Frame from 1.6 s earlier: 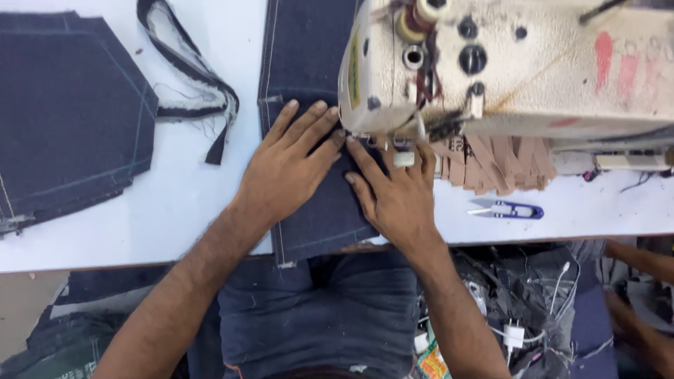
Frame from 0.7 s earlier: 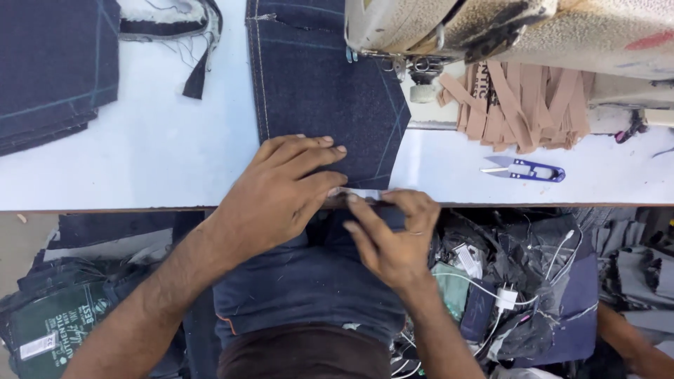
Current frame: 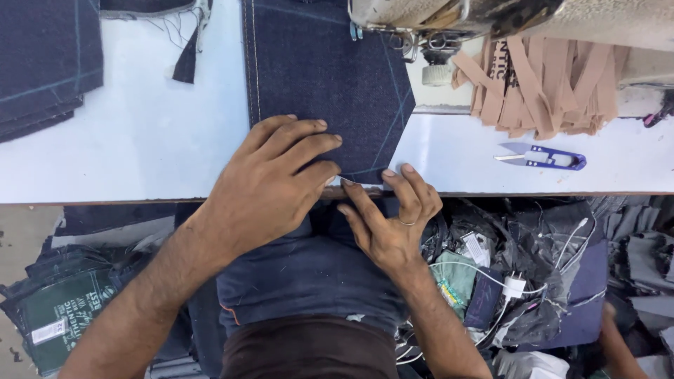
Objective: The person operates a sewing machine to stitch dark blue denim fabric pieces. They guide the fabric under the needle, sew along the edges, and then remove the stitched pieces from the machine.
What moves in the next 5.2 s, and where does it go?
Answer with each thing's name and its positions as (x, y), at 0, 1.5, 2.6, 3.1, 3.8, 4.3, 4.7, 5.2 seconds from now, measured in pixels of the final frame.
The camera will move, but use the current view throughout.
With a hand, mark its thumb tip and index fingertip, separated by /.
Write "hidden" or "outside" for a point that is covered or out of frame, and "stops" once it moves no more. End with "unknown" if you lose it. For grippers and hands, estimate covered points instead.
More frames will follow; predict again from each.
dark blue denim pocket piece: (326, 89) (329, 65) outside outside stops
left hand: (329, 186)/(329, 170) (332, 189)/(344, 167) (335, 45)/(346, 22) (333, 109)/(335, 93) (324, 127)/(328, 111) (347, 133)/(354, 117) (497, 101)/(505, 75) (484, 63)/(490, 38)
right hand: (342, 207)/(351, 190) (357, 209)/(364, 173) (363, 90)/(368, 57) (486, 113)/(501, 97) (517, 68)/(534, 65) (524, 69)/(540, 65) (522, 76)/(543, 66) (531, 79)/(544, 67)

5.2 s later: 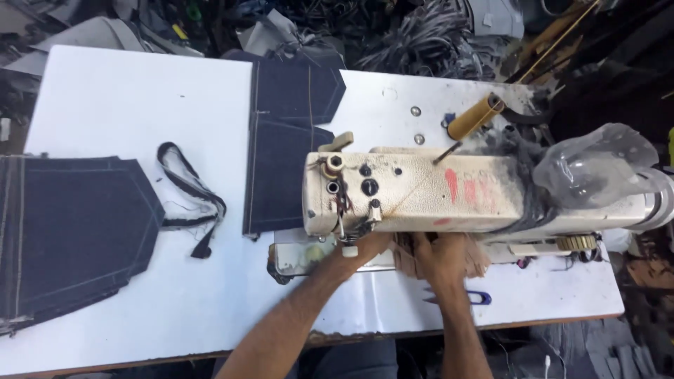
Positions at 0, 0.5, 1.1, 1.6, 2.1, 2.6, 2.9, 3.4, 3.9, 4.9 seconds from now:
left hand: (388, 221)/(387, 207) (391, 233)/(390, 233) (390, 229)/(389, 230) (393, 235)/(390, 222) (389, 226)/(386, 226) (378, 234)/(374, 219) (379, 232)/(374, 211) (379, 234)/(378, 209) (381, 228)/(381, 200) (297, 322)/(302, 308)
right hand: (415, 227)/(422, 219) (420, 237)/(427, 226) (413, 235)/(420, 225) (410, 233)/(415, 230) (405, 237)/(412, 231) (404, 244)/(412, 234) (412, 242)/(408, 233) (420, 241)/(418, 228) (415, 240)/(418, 229) (324, 287)/(322, 287)

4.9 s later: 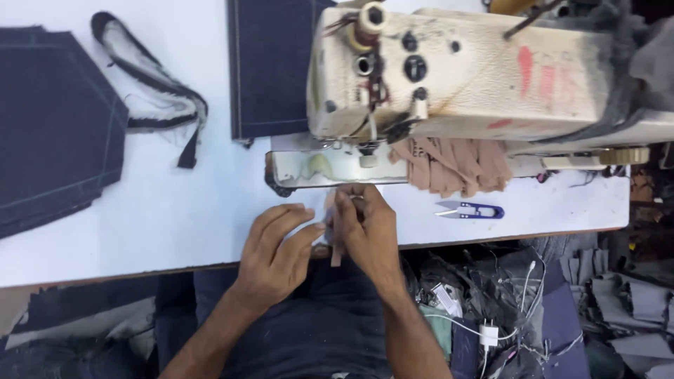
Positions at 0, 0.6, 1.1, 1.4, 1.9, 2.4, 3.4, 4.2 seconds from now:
dark blue denim pocket piece: (47, 124) (47, 124) (47, 124) (53, 131) (84, 144) (277, 213) (298, 214) (299, 207)
tan fabric strip: (336, 226) (309, 206) (308, 205) (303, 212) (309, 210) (310, 151) (307, 149) hidden
left hand: (316, 232)/(322, 217) (296, 195)/(307, 172) (185, 165)/(179, 140) outside outside (242, 209)/(226, 175) (290, 159)/(299, 145) (293, 148)/(294, 133)
right hand: (343, 196)/(340, 196) (320, 206)/(331, 193) (306, 220)/(302, 190) (300, 223)/(300, 192) (308, 224)/(313, 191) (303, 236)/(314, 187) (309, 232)/(311, 199) (308, 234)/(312, 202)

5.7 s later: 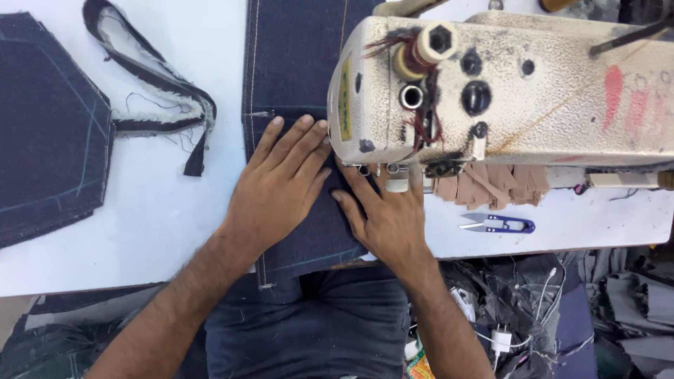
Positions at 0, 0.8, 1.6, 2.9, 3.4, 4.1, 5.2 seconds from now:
dark blue denim pocket piece: (316, 195) (315, 173) (314, 167) (317, 170) (307, 144) (294, 77) (302, 51)
left hand: (325, 177)/(327, 141) (319, 282)/(327, 238) (317, 257)/(323, 240) (319, 267)/(326, 242) (317, 236)/(325, 214) (315, 153)/(322, 139) (305, 126)/(306, 119)
right hand: (337, 194)/(342, 158) (364, 243)/(364, 233) (332, 271)/(337, 255) (346, 270)/(347, 247) (338, 260)/(345, 220) (334, 184)/(351, 168) (461, 182)/(469, 172)

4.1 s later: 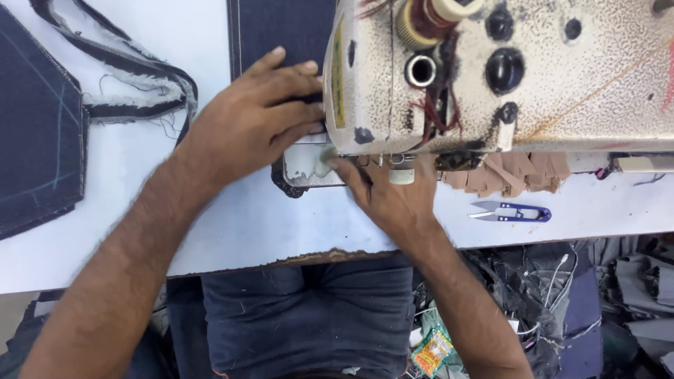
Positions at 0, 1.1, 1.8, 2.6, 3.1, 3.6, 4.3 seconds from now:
dark blue denim pocket piece: (290, 47) (296, 25) (283, 42) stops
tan fabric strip: hidden hidden (355, 225) (330, 176) (327, 183) (329, 187) (338, 193)
left hand: (314, 131)/(321, 114) (301, 99)/(301, 90) (348, 239)/(341, 175) (313, 165)/(316, 152) (27, 178)/(7, 157) outside (324, 185)/(340, 166)
right hand: (335, 165)/(354, 147) (477, 160)/(486, 148) (361, 219)/(358, 219) (325, 223)/(329, 186) (344, 212)/(327, 188) (344, 212)/(329, 186) (345, 237)/(353, 235)

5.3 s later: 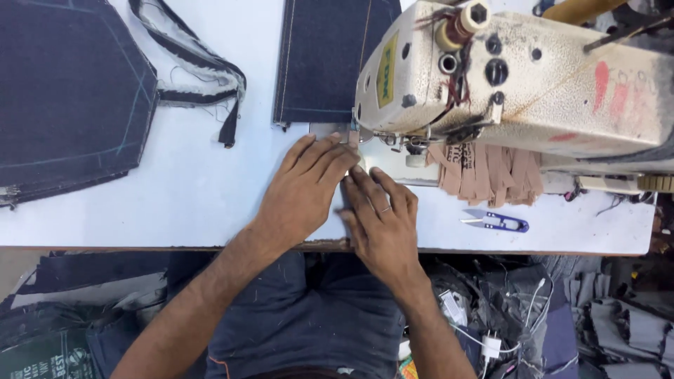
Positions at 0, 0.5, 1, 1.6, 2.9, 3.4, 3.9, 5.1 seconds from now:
dark blue denim pocket piece: (65, 93) (65, 93) (65, 93) (69, 99) (292, 215) (332, 230) (336, 218) (335, 213)
tan fabric strip: (351, 174) (359, 201) (352, 203) (349, 201) (349, 156) (351, 159) (347, 153) hidden
left hand: (334, 177)/(349, 154) (234, 150)/(242, 119) outside outside (282, 176)/(276, 135) (314, 197)/(311, 177) (335, 167)/(339, 158) (329, 158)/(340, 147)
right hand: (343, 211)/(351, 181) (354, 211)/(359, 181) (346, 222)/(350, 190) (343, 222)/(349, 187) (360, 235)/(358, 192) (339, 236)/(346, 197) (333, 247)/(347, 201) (335, 248)/(347, 203)

